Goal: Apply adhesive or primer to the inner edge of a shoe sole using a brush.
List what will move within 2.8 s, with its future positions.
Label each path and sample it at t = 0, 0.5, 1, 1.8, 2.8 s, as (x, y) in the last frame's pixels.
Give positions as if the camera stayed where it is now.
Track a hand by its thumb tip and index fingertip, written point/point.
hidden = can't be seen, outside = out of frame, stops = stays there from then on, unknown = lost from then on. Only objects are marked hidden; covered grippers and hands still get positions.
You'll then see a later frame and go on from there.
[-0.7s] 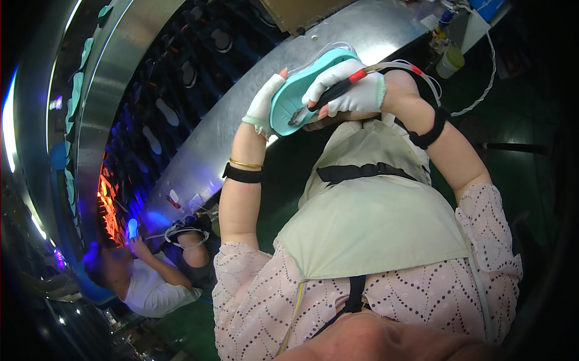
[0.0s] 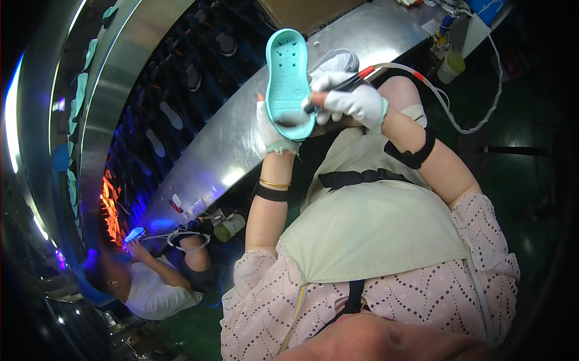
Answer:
teal shoe sole: (289, 85) (291, 93) (276, 102) outside outside
black and red glue brush with hose: (337, 89) (334, 63) (340, 92) (357, 79) (340, 86)
teal shoe sole: hidden hidden hidden (78, 102) (76, 118)
left hand: (255, 95)/(289, 75) (259, 105)/(295, 85) (245, 119)/(277, 97) (120, 11)/(121, 10) (78, 122)/(75, 121)
right hand: (314, 97)/(313, 103) (315, 67)/(316, 68) (317, 99)/(316, 88) (348, 86)/(349, 76) (331, 95)/(329, 84)

